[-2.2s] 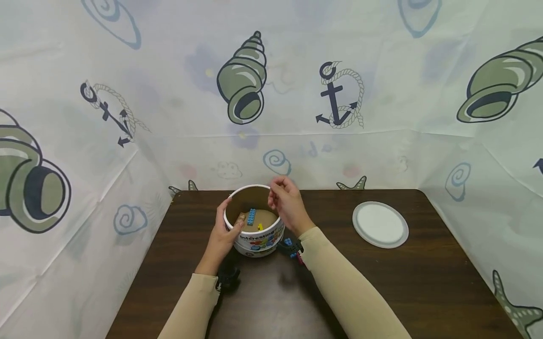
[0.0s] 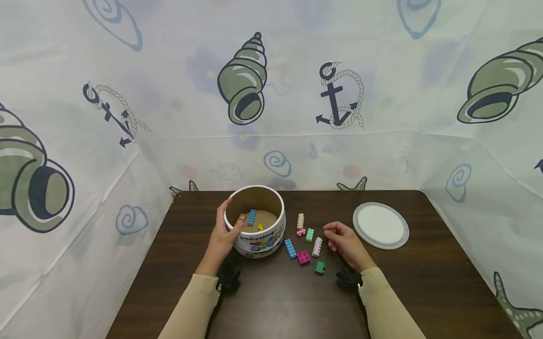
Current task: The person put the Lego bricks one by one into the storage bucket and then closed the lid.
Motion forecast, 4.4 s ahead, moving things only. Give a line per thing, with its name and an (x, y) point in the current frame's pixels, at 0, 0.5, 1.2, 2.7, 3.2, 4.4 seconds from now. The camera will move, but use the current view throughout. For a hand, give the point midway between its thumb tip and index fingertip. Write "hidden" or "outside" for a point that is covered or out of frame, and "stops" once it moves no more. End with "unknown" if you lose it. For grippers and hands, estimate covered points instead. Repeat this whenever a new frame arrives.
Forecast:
pale pink long Lego brick: (317, 247) (317, 247) (318, 247) (320, 235) (326, 229) (317, 201)
right hand: (317, 229) (310, 237) (310, 241) (317, 231) (322, 224) (315, 195)

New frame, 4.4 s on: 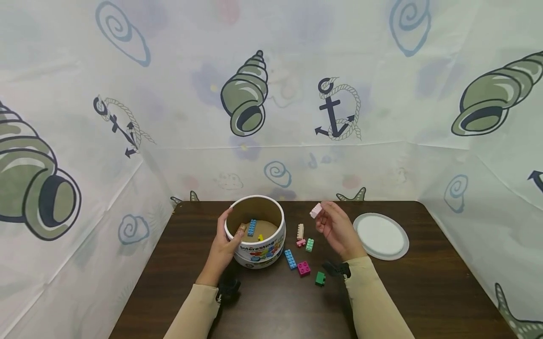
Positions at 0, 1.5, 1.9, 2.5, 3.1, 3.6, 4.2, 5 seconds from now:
pale pink long Lego brick: (316, 210) (260, 199) (264, 202) hidden hidden hidden hidden hidden
right hand: (314, 204) (256, 193) (258, 194) (259, 193) (261, 194) (269, 199) (286, 208) (315, 222)

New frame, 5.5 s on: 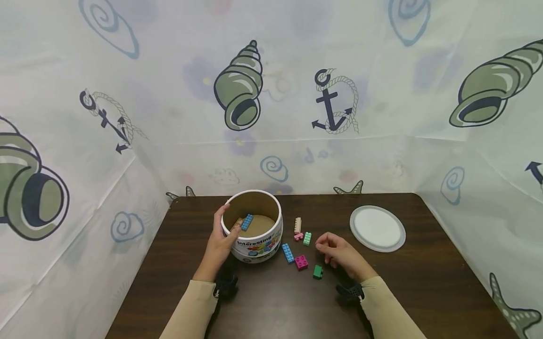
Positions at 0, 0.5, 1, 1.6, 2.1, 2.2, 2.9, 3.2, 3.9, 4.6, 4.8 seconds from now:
dark green Lego brick: (318, 271) (318, 270) (319, 269) (319, 257) (324, 248) (324, 246) (317, 211) (304, 201) (270, 188) (252, 193) (257, 226)
right hand: (309, 245) (305, 265) (306, 267) (308, 256) (314, 248) (314, 245) (308, 212) (297, 205) (261, 192) (248, 193) (250, 193)

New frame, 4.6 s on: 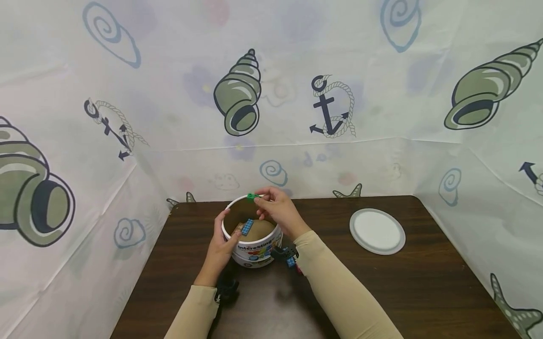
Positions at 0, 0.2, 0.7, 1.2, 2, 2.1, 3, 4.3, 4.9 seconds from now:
dark green Lego brick: (252, 197) (257, 229) hidden hidden hidden hidden hidden hidden hidden
right hand: (248, 197) (250, 197) (257, 197) (269, 199) (298, 214) (300, 218) (303, 234) (299, 242) (304, 233)

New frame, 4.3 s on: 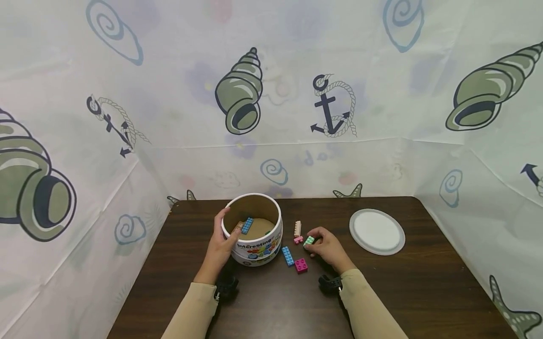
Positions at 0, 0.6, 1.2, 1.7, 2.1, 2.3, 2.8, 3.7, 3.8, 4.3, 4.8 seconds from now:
mint green Lego brick: (309, 241) (310, 236) (311, 231) (313, 228) (309, 212) (299, 206) (270, 196) (253, 215) (236, 227) stops
right hand: (299, 241) (304, 232) (306, 231) (305, 230) (301, 215) (293, 209) (265, 199) (255, 205) (256, 205) (259, 207) (270, 208)

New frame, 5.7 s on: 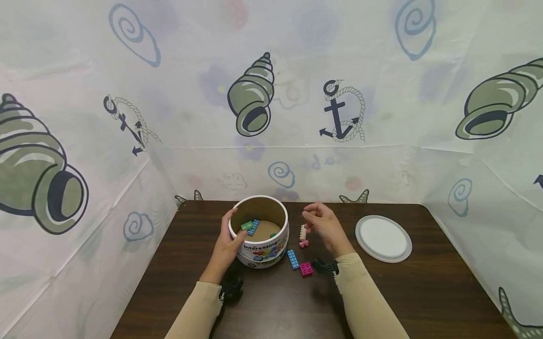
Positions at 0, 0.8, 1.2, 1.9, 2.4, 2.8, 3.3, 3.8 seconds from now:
cream long Lego brick: (303, 232) (303, 232) (303, 231) (306, 229) (316, 224) (316, 222) (309, 202) (285, 196)
right hand: (297, 212) (300, 222) (296, 225) (297, 228) (309, 222) (314, 220) (305, 200) (283, 191)

